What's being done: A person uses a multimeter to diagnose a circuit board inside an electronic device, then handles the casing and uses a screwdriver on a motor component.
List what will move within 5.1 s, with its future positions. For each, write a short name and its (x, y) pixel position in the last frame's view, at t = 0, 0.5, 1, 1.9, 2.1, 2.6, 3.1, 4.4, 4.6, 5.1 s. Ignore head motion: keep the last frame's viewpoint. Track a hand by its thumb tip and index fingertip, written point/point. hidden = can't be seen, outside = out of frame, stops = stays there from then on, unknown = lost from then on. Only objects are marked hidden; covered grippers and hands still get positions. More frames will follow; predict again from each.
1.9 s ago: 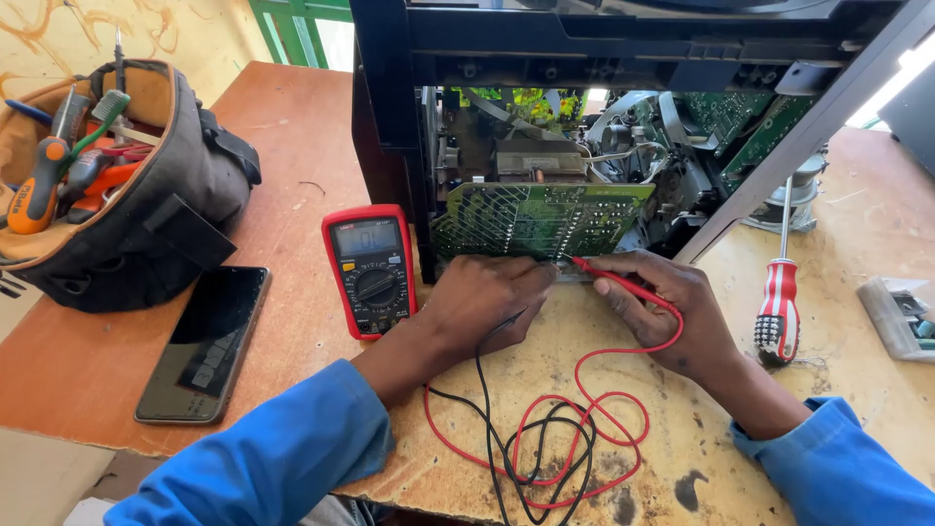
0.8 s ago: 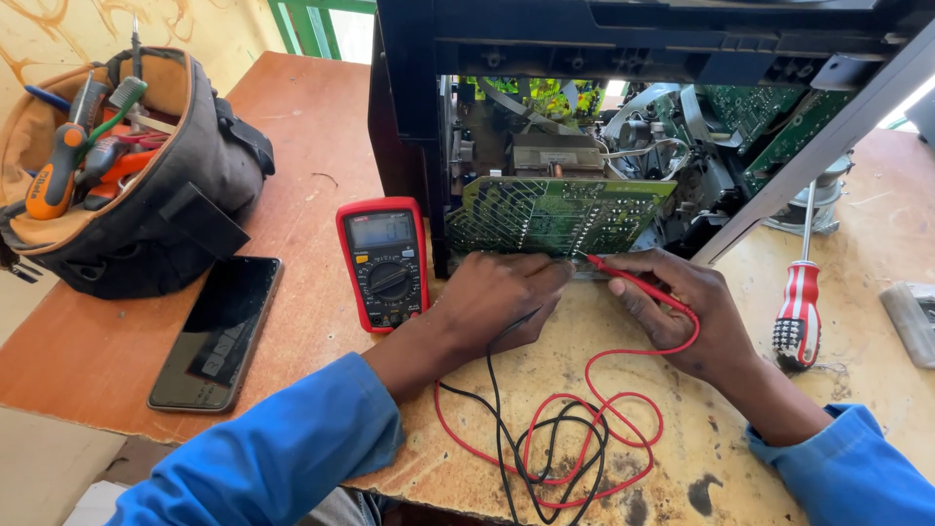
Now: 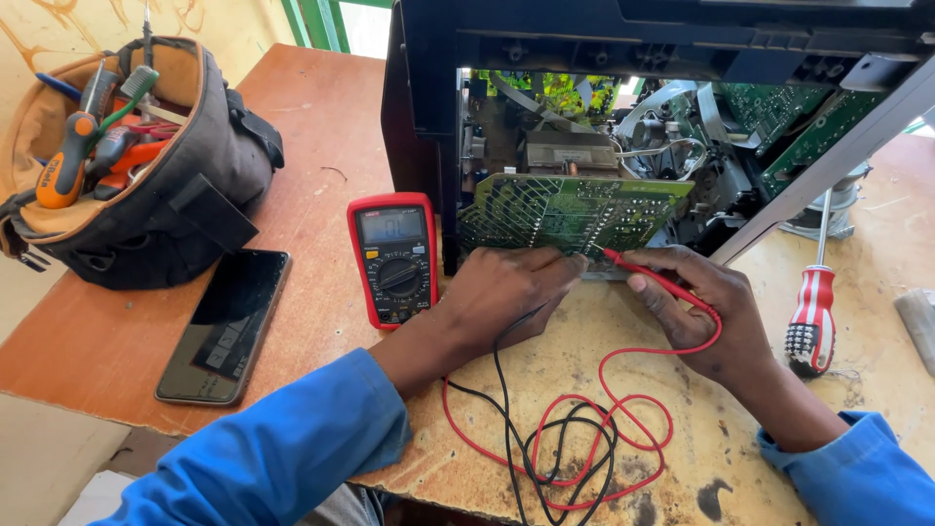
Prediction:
black multimeter probe: (544, 301) (547, 295) (544, 293) (546, 284) (546, 283) (546, 282) (546, 278) stops
left hand: (559, 281)/(578, 265) (570, 276)/(582, 259) (567, 276)/(580, 257) (571, 274)/(584, 252) (570, 272)/(583, 250) (571, 269)/(583, 249) (576, 267)/(588, 243) (577, 262)/(590, 236) stops
right hand: (633, 282)/(625, 259) (641, 282)/(637, 255) (639, 280)/(636, 252) (644, 279)/(643, 247) (640, 279)/(641, 246) (641, 279)/(641, 250) (650, 282)/(652, 247) stops

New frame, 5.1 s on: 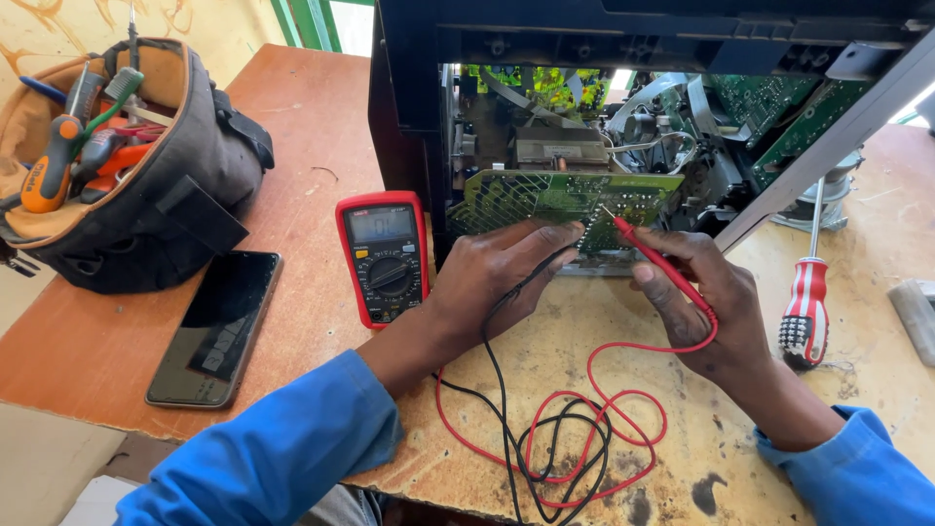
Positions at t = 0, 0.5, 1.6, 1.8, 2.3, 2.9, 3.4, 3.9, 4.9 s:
red multimeter probe: (660, 263) (651, 273) (647, 277) (650, 281) (654, 278) (649, 280) (651, 269) (638, 275) (655, 273)
black multimeter probe: (538, 269) (536, 269) (540, 281) (537, 284) (533, 281) (537, 307) (525, 301) (526, 297) (539, 271)
left hand: (570, 256)/(582, 230) (573, 252)/(584, 237) (570, 270)/(589, 241) (569, 273)/(587, 243) (564, 268)/(578, 240) (577, 296)/(585, 281) (555, 277)/(571, 259) (569, 272)/(583, 253) (567, 262)/(596, 232)
right hand: (640, 272)/(643, 234) (631, 274)/(629, 245) (621, 270)/(608, 243) (624, 273)/(613, 245) (628, 276)/(621, 238) (625, 275)/(607, 256) (627, 270)/(624, 238) (627, 279)/(615, 242) (617, 272)/(615, 260)

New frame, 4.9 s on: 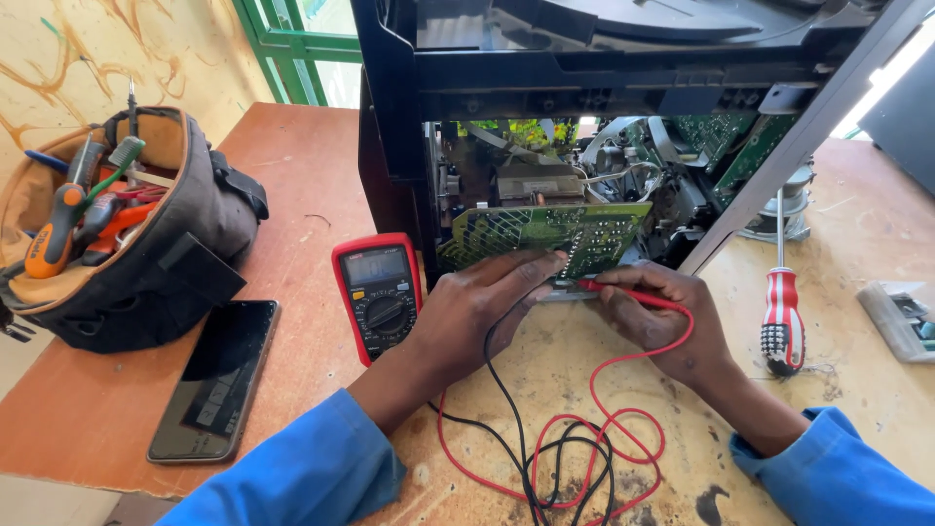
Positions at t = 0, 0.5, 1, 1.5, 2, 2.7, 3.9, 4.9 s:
red multimeter probe: (631, 294) (628, 290) (627, 293) (629, 294) (629, 291) (627, 291) (661, 293) (644, 285)
black multimeter probe: (520, 300) (520, 300) (520, 306) (520, 300) (522, 299) (521, 302) (525, 318) (527, 320)
left hand: (546, 290)/(569, 260) (546, 291)/(568, 266) (547, 292)/(569, 266) (546, 288)/(570, 260) (542, 289)/(563, 264) (544, 288)/(565, 262) (540, 308)/(555, 298) (539, 310)/(555, 298)
right hand: (596, 296)/(593, 285) (597, 294)/(590, 282) (593, 294)/(588, 283) (595, 290)/(589, 282) (602, 289)/(597, 280) (594, 291)/(589, 282) (637, 284)/(634, 264) (626, 281)/(619, 256)

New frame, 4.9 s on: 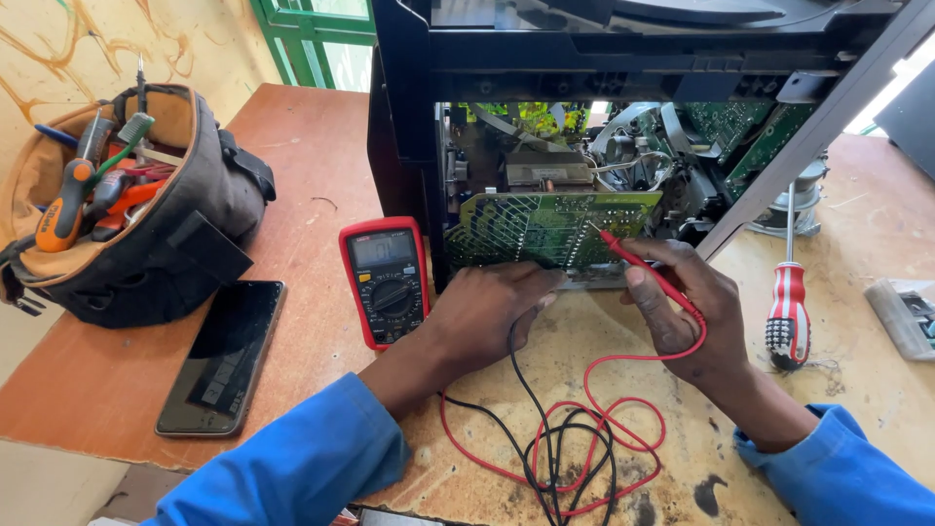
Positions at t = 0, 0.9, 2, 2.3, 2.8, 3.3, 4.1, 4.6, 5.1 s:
red multimeter probe: (652, 273) (647, 277) (643, 277) (644, 277) (645, 278) (647, 276) (644, 276) (641, 277) (633, 279)
black multimeter probe: (533, 305) (532, 307) (532, 304) (534, 305) (532, 307) (535, 306) (535, 302) (513, 289) (510, 266)
left hand: (546, 295)/(562, 284) (546, 295)/(565, 285) (536, 304)/(563, 274) (534, 305)/(563, 274) (538, 304)/(564, 274) (539, 310)/(567, 273) (547, 297)/(560, 287) (537, 274)/(552, 255) (532, 258)/(545, 233)
right hand: (634, 269)/(628, 244) (630, 273)/(630, 246) (621, 276)/(629, 251) (623, 278)/(630, 254) (625, 277)/(628, 252) (628, 278)/(630, 251) (629, 278)/(628, 249) (623, 277)/(623, 246) (610, 281)/(608, 247)

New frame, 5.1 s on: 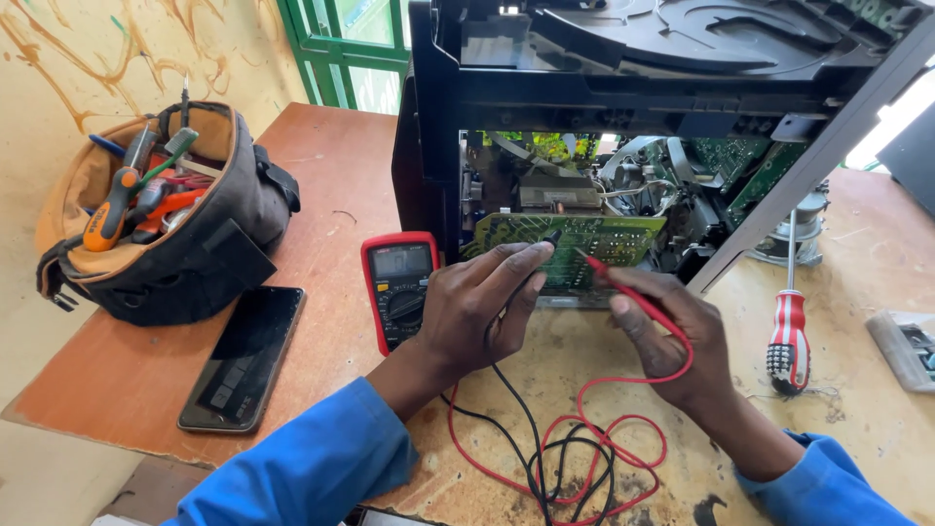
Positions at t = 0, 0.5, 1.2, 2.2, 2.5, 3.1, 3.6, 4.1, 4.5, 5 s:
red multimeter probe: (637, 300) (624, 283) (605, 302) (610, 299) (615, 299) (620, 295) (624, 297) (630, 295) (636, 294) (638, 292)
black multimeter probe: (522, 282) (521, 282) (516, 288) (524, 295) (524, 302) stops
left hand: (542, 275)/(554, 253) (541, 275)/(553, 255) (532, 280)/(547, 255) (542, 280)/(552, 258) (546, 287)/(554, 262) (545, 287)/(554, 265) (543, 288)/(549, 267) (545, 292)/(550, 269) (547, 292)/(552, 269) (553, 294)/(560, 274)
right hand: (615, 301)/(614, 269) (614, 290)/(606, 252) (586, 303)/(592, 268) (588, 294)/(591, 268) (589, 294)/(590, 267) (594, 291)/(593, 268) (595, 290)/(596, 267) stops

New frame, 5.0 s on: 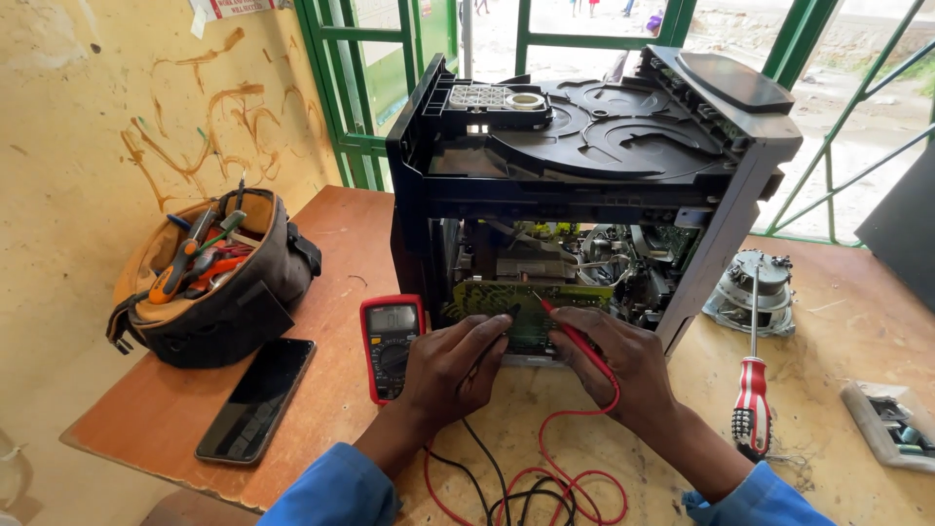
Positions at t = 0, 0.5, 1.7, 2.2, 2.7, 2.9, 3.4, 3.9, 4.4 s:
red multimeter probe: (580, 342) (574, 346) (557, 346) (561, 346) (567, 347) stops
black multimeter probe: (488, 348) (485, 344) (497, 345) (508, 331) (492, 342) stops
right hand: (549, 337)/(548, 314) (545, 340)/(546, 315) (541, 349)/(547, 314) (541, 356)/(549, 317) (550, 357)/(561, 316) stops

